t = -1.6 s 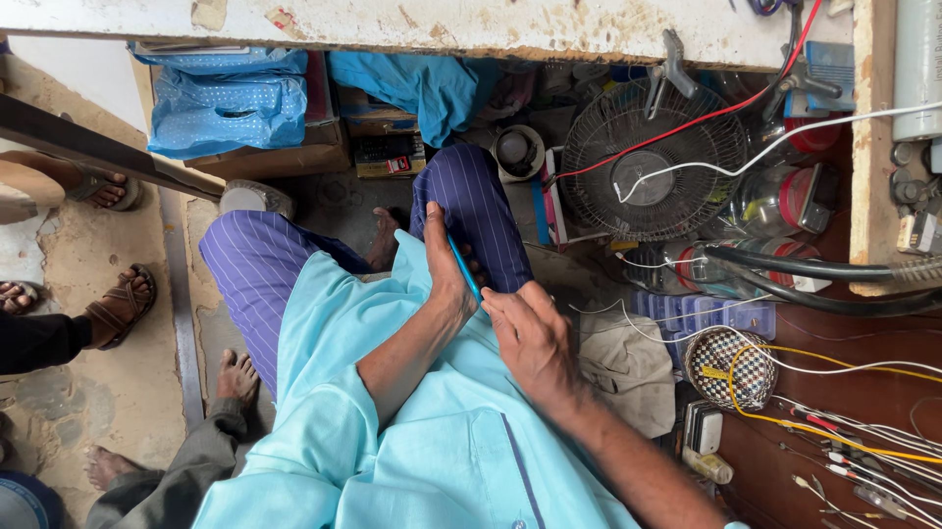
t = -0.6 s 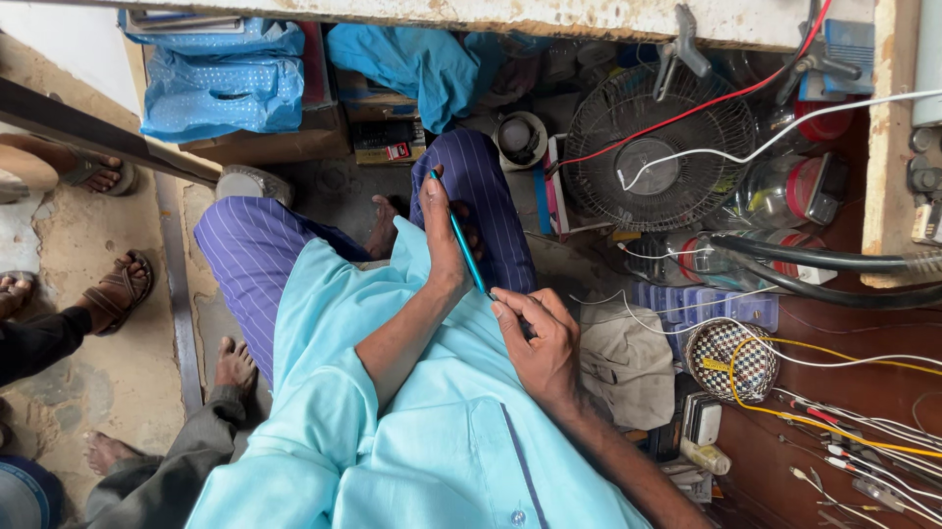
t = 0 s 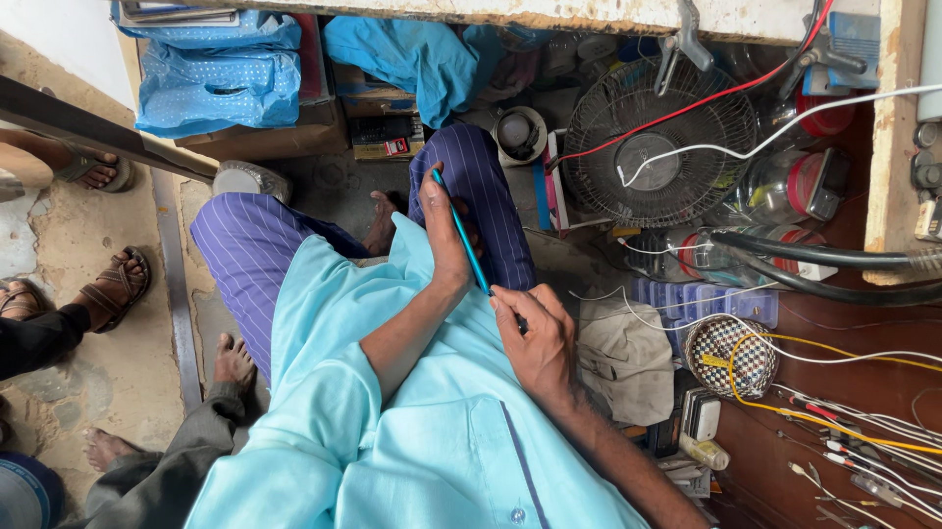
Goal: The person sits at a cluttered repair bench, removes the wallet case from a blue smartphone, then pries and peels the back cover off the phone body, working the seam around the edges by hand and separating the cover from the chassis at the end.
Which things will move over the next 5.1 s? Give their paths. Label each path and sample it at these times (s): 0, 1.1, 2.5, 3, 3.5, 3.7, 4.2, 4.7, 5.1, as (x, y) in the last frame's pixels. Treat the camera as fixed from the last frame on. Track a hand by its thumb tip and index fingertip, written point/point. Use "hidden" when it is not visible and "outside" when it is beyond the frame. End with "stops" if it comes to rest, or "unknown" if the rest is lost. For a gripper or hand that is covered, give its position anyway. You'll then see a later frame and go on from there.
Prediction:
thin black pry tool: (520, 322) (524, 320) hidden hidden (522, 314) (520, 309) (517, 302) stops
left hand: (425, 186)/(440, 162) (429, 196)/(442, 164) (434, 200)/(444, 169) (434, 200)/(448, 169) (433, 201)/(452, 168) stops

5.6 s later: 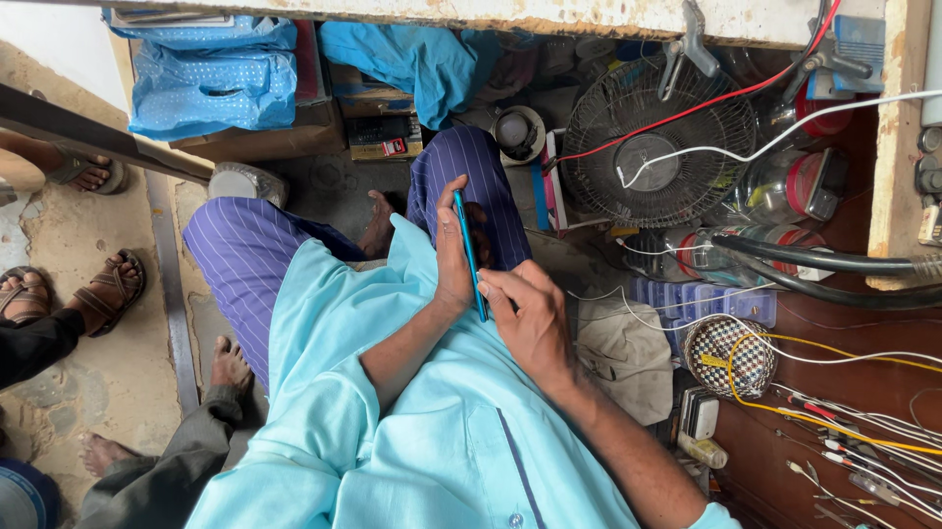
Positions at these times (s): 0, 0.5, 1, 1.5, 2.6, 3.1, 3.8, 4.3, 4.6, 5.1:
right hand: (483, 284)/(485, 269) (487, 286)/(485, 271) (487, 279)/(483, 266) (489, 264)/(486, 249) (485, 273)/(484, 255) (486, 266)/(484, 252) (485, 262)/(485, 248) (485, 256)/(487, 238) (486, 255)/(486, 239) (502, 314)/(500, 298)

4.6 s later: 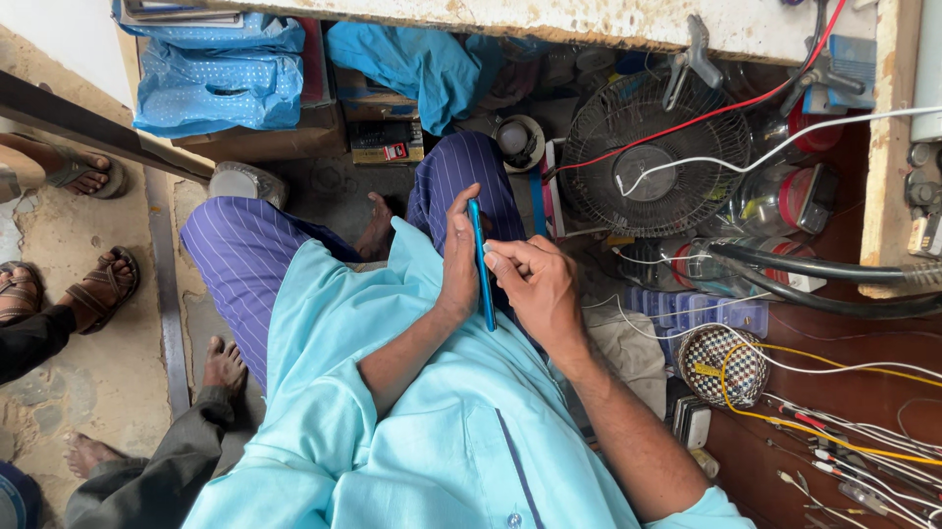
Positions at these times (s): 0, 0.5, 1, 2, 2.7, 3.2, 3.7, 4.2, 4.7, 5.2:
blue smartphone: (483, 264) (473, 255) (471, 253) (482, 242) outside outside outside outside outside outside
thin black pry tool: hidden hidden hidden (538, 317) (603, 204) hidden hidden hidden hidden hidden
left hand: (456, 220)/(473, 189) (439, 207)/(456, 181) (435, 207)/(451, 179) (466, 207)/(428, 172) (436, 53)/outside outside outside outside outside outside
right hand: (488, 258)/(488, 242) (502, 317)/(500, 301) (501, 325)/(499, 310) (505, 310)/(522, 282) (610, 36)/(588, 11) outside outside outside outside outside

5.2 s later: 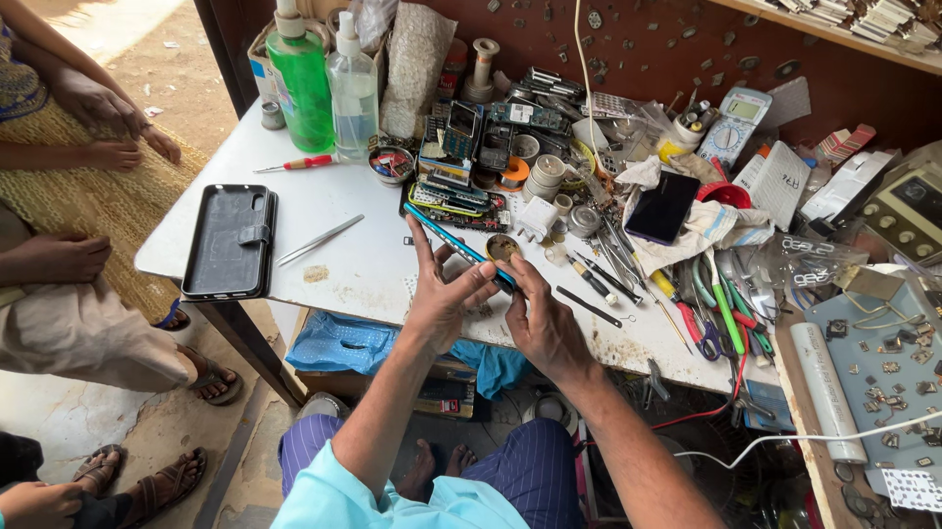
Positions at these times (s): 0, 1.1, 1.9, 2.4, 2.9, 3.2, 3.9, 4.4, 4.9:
blue smartphone: (459, 247) (485, 239) (498, 240) (503, 241) (513, 243) (513, 245) (487, 244) (488, 254) (456, 245)
left hand: (486, 266)/(403, 222) (513, 288)/(444, 211) (518, 292)/(458, 217) (514, 289)/(463, 217) (507, 289)/(477, 213) (506, 295)/(476, 212) (514, 300)/(467, 208) (499, 272)/(460, 207) (490, 270)/(430, 180)
right hand: (515, 301)/(526, 257) (519, 238)/(530, 176) (531, 236)/(526, 201) (539, 241)/(539, 214) (557, 246)/(558, 226) (556, 255)/(552, 229) (519, 314)/(515, 253) (524, 319)/(518, 259) (570, 311)/(577, 274)

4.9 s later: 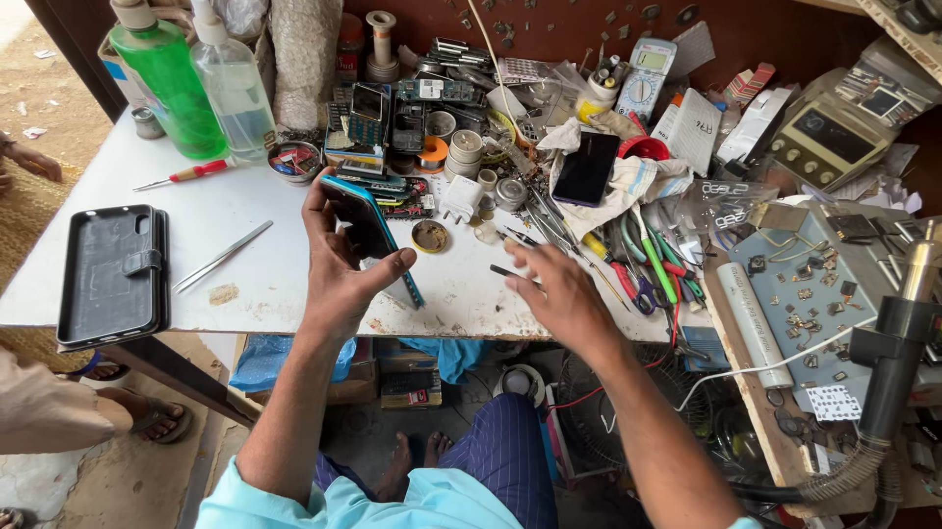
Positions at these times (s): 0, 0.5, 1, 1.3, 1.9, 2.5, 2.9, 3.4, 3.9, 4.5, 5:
blue smartphone: (371, 235) (388, 238) (395, 240) (392, 232) (411, 239) stops
thin black pry tool: (515, 278) hidden hidden hidden (481, 254) hidden hidden hidden (492, 249) hidden hidden
left hand: (411, 256)/(332, 169) (430, 253)/(349, 173) (439, 252)/(348, 175) (441, 249)/(352, 177) (398, 216)/(390, 197) (401, 207)/(397, 205) (411, 211)/(402, 212) (416, 209)/(404, 208) (415, 208)/(406, 207) stops
right hand: (506, 285)/(509, 246) (475, 344)/(477, 317) (469, 264)/(472, 251) (427, 229)/(428, 206) (439, 226)/(439, 204) (438, 232)/(439, 200) (437, 238)/(443, 205) (453, 237)/(449, 206) (449, 232)/(448, 206) (447, 235)/(444, 205) (451, 231)/(448, 198)

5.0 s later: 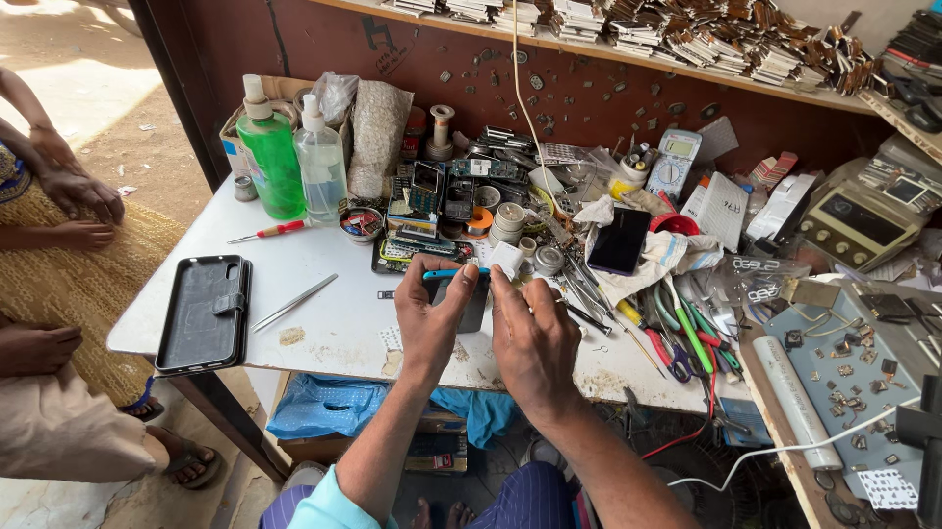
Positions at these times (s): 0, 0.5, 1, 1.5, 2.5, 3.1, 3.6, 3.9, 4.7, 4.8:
right hand: (497, 296)/(497, 266) (495, 286)/(487, 266) (496, 289)/(491, 264) (503, 289)/(487, 271) (495, 297)/(488, 275) (508, 292)/(498, 272) (510, 291)/(497, 269) (508, 281)/(500, 263) (505, 287)/(497, 266) (506, 288)/(496, 267)

